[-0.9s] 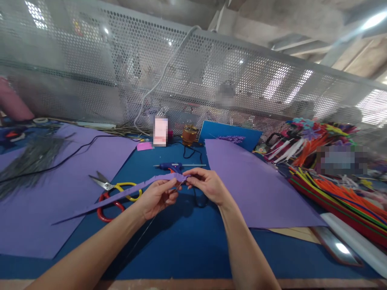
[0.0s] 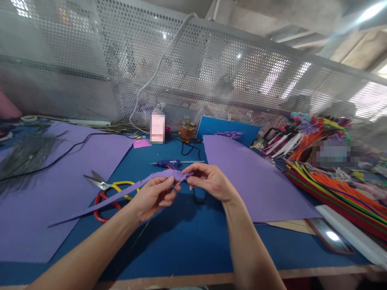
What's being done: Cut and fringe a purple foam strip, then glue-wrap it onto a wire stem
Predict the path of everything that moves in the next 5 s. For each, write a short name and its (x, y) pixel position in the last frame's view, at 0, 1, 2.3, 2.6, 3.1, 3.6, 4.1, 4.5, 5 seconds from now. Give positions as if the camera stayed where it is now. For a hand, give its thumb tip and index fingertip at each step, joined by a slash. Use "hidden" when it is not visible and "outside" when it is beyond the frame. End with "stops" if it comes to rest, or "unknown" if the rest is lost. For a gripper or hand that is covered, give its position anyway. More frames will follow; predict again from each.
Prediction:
long purple foam strip: (133, 188) (125, 186) (124, 182) (125, 184) stops
thin wire stem: (149, 221) (141, 220) hidden (144, 220) stops
left hand: (178, 177)/(178, 186) (169, 169)/(169, 171) (170, 171)/(168, 180) (170, 168)/(170, 170) (170, 171)/(167, 171) (173, 172)/(169, 174) stops
right hand: (187, 181)/(183, 174) (171, 164)/(170, 164) (170, 162)/(172, 166) (169, 160)/(170, 161) (171, 166)/(168, 162) (171, 164)/(172, 166) (170, 165)/(174, 167) (170, 164)/(169, 165) (171, 168)/(170, 168)

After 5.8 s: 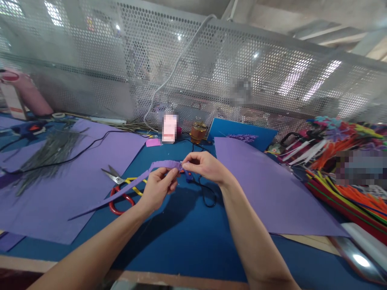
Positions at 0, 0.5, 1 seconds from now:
right hand: (183, 167)/(183, 169) (184, 158)/(181, 165) (180, 164)/(179, 166)

